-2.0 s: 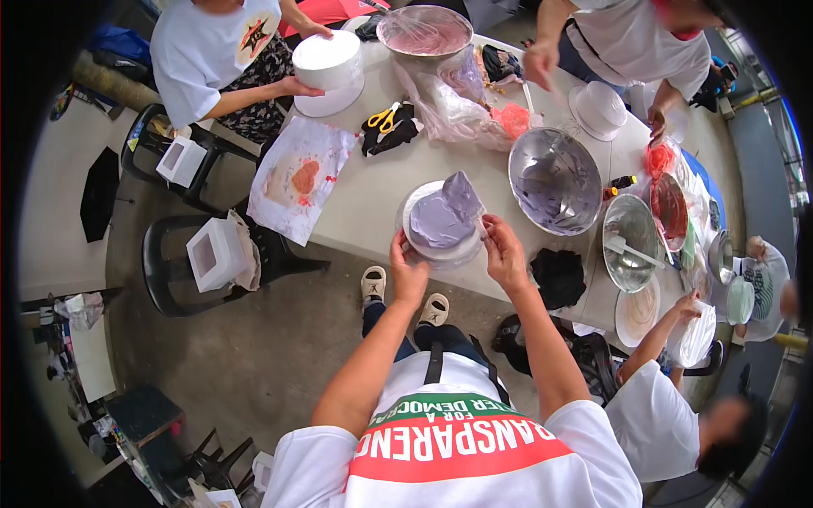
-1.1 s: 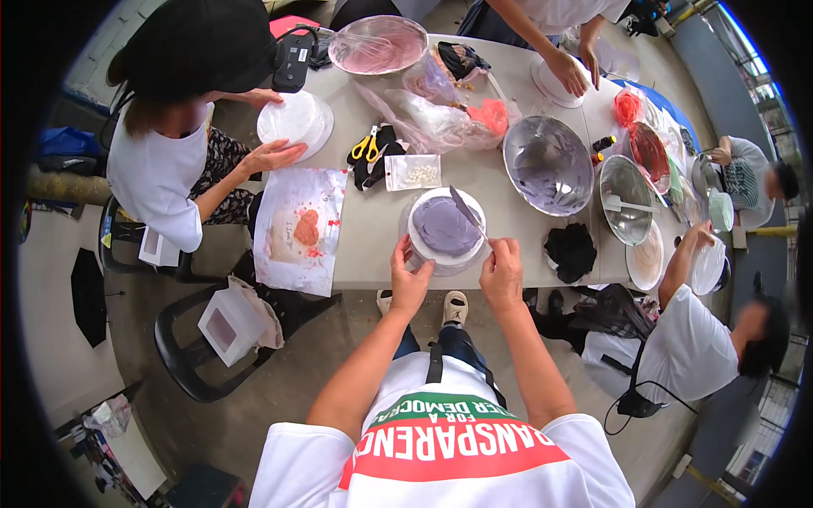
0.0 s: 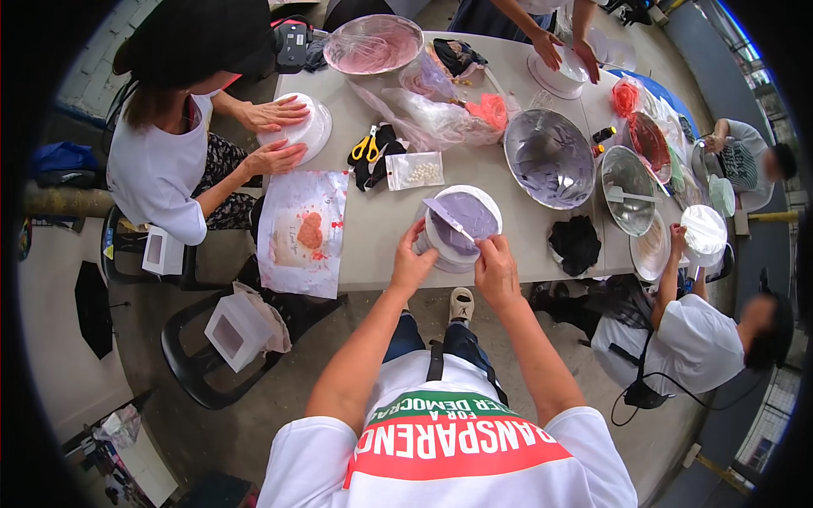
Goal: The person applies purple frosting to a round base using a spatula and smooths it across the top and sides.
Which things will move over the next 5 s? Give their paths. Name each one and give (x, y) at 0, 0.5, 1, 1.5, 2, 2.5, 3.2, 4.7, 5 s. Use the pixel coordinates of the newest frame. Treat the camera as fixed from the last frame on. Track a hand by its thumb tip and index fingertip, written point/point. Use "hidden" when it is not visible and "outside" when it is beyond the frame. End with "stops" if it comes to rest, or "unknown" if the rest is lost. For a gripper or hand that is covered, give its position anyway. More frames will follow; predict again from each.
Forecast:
frosting spatula: (461, 231) (479, 234) (473, 228) (463, 249) (485, 225) (463, 239) (485, 223) (471, 223) (464, 236)
left hand: (434, 249)/(423, 218) (420, 235)/(415, 210) (428, 251)/(421, 231) (422, 232)/(420, 216) (430, 252)/(423, 235) (423, 243)/(421, 224) (433, 260)/(425, 243) (439, 259)/(422, 241) (430, 250)/(420, 229)
right hand: (483, 257)/(479, 242) (502, 261)/(498, 249) (496, 253)/(492, 241) (493, 273)/(487, 260) (505, 256)/(501, 241) (489, 267)/(484, 252) (505, 252)/(502, 239) (496, 246)/(490, 233) (492, 256)/(484, 244)

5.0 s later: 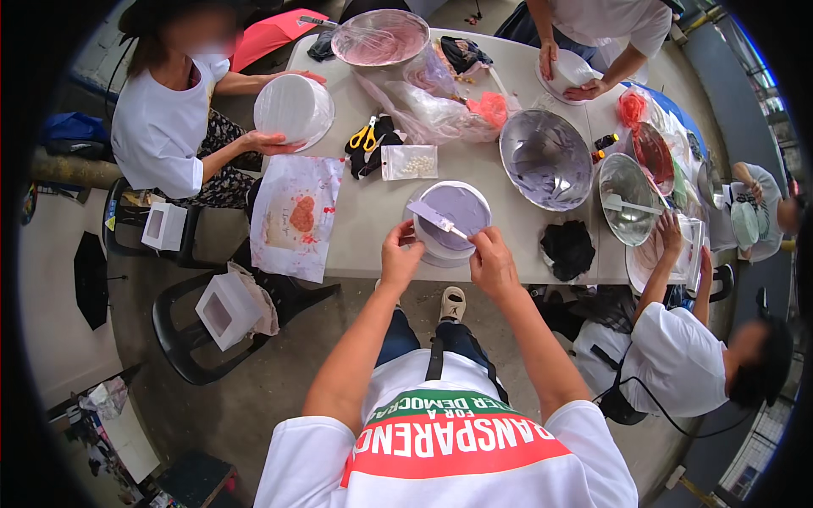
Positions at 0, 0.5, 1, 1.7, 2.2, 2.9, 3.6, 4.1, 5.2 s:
frosting spatula: (452, 230) (470, 231) (487, 221) (454, 246) (468, 252) (496, 226) (495, 232) (499, 244) (515, 244)
left hand: (419, 242)/(411, 221) (392, 221)/(391, 203) (426, 245)/(413, 230) (425, 247)/(416, 229) (417, 230)/(413, 213) (414, 230)/(411, 214) unknown
right hand: (479, 252)/(472, 240) (493, 260)/(488, 250) (507, 251)/(503, 239) (476, 276)/(472, 261) (483, 284)/(481, 274) (502, 255)/(503, 247) (507, 262)/(508, 256) (516, 284)/(515, 275) (514, 277)/(514, 270)

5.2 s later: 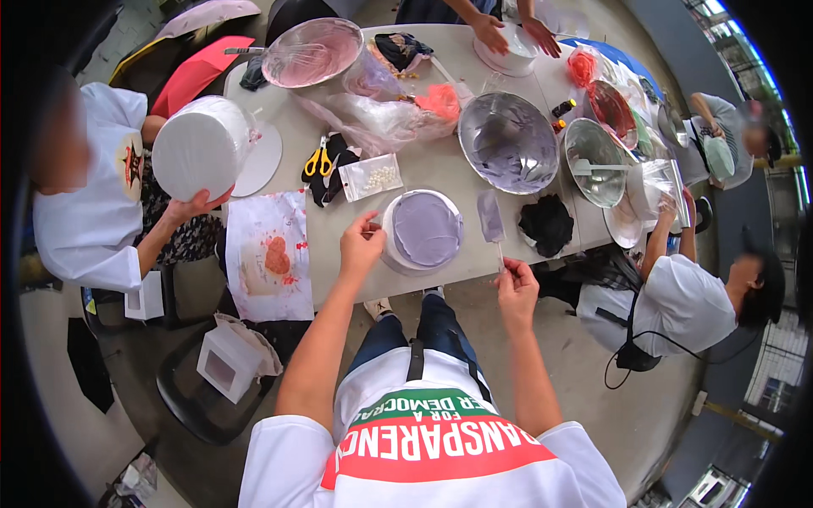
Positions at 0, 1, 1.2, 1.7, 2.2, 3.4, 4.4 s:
frosting spatula: (495, 235) (474, 214) (492, 220) (488, 236) (477, 259) (460, 232) (468, 241)
right hand: (502, 269)/(501, 261) (500, 228)/(494, 218) (515, 231)/(512, 224) (514, 252)/(512, 246) (505, 258)/(504, 254) (475, 248)/(476, 256) (474, 255)/(474, 264)

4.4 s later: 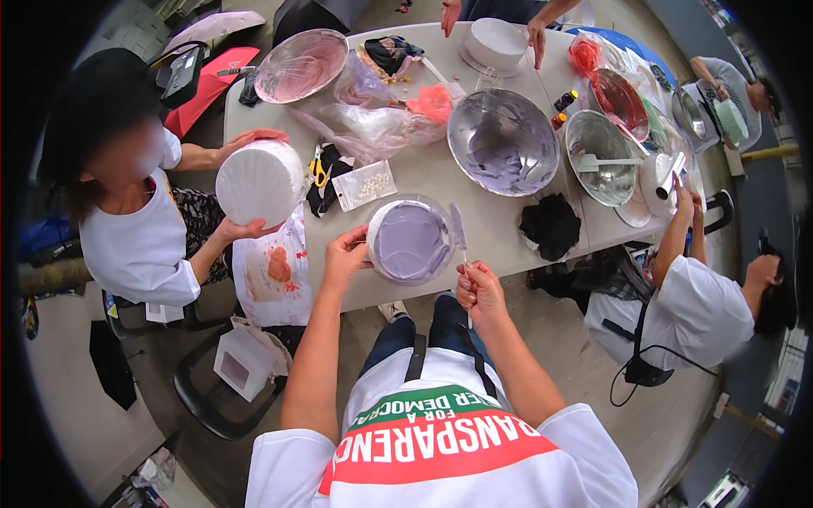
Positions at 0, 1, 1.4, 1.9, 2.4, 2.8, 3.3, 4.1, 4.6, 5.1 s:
frosting spatula: (462, 248) (442, 227) (441, 226) (543, 179) (518, 169) (523, 162) (478, 217) (465, 233) (493, 239) (485, 236)
left hand: (366, 244)/(370, 226) (365, 233)/(371, 226) (367, 236)/(373, 230) (362, 208)/(365, 196) (365, 277)/(365, 258) (357, 240)/(357, 227) (379, 217)/(386, 209) (393, 213)/(405, 209) (396, 212)/(407, 209) (422, 189)/(437, 177)
right hand: (468, 262)/(469, 271) (461, 236)/(468, 243) (457, 229)/(465, 232) (562, 189)/(562, 188) (537, 174)/(540, 172) (540, 190)/(537, 191) (498, 236)/(494, 228) (490, 247)/(486, 242) (518, 251)/(515, 249) (506, 256)/(505, 253)

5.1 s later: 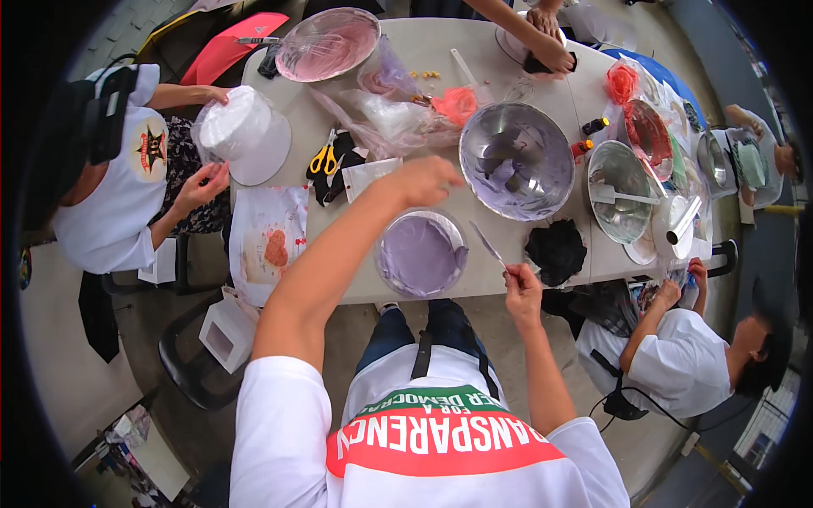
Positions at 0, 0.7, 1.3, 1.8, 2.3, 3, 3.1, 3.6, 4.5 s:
frosting spatula: (493, 251) (549, 179) (533, 180) (511, 155) (522, 150) (513, 134) (527, 135) (530, 182) (482, 260)
steel bowl of purple frosting: (516, 161) (516, 161) (516, 161) (514, 154) (515, 148) (534, 123) (541, 123) (534, 128) (534, 128)
left hand: (439, 194)/(457, 185) (403, 305)/(401, 303) (420, 297)/(422, 304) (413, 297)/(417, 303) (429, 145)/(427, 140) (461, 116)/(462, 129) (452, 120)/(448, 129) (369, 283)/(361, 278) (389, 276)/(380, 269)
right hand: (510, 275)/(510, 272) (562, 186)/(558, 180) (553, 186)/(551, 182) (528, 168)/(524, 164) (534, 164)/(532, 158) (529, 154)/(527, 151) (538, 154)/(535, 151) (538, 206)/(537, 200) (502, 288)/(501, 284)

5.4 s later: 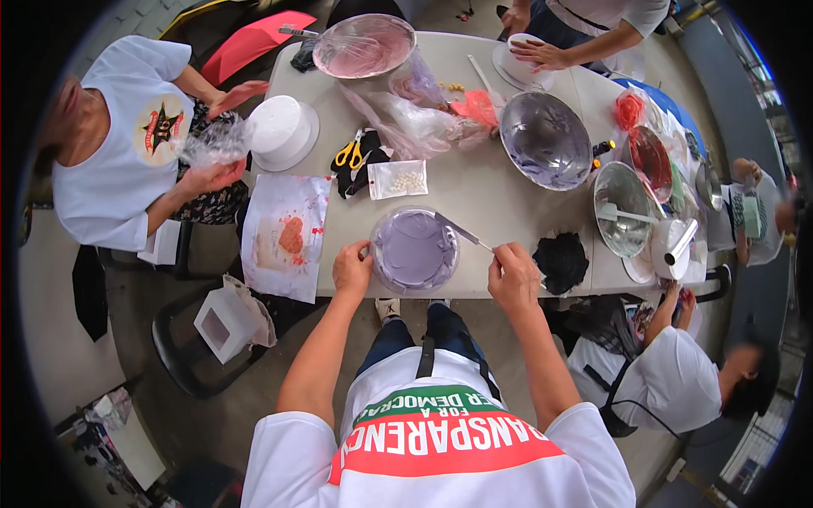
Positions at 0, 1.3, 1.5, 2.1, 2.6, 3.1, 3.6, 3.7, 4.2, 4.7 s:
frosting spatula: (474, 239) (475, 261) (454, 257) (460, 248) (448, 274) (472, 292) (476, 283) (467, 267) (442, 251) (473, 257)
right hand: (498, 262)/(498, 258) (486, 274)/(487, 268) (465, 268)/(465, 260) (473, 267)/(475, 259) (460, 293)/(462, 284) (481, 307)/(483, 300) (484, 300)/(487, 291) (481, 295)/(482, 282) (462, 282)/(458, 262) (484, 280)/(478, 271)

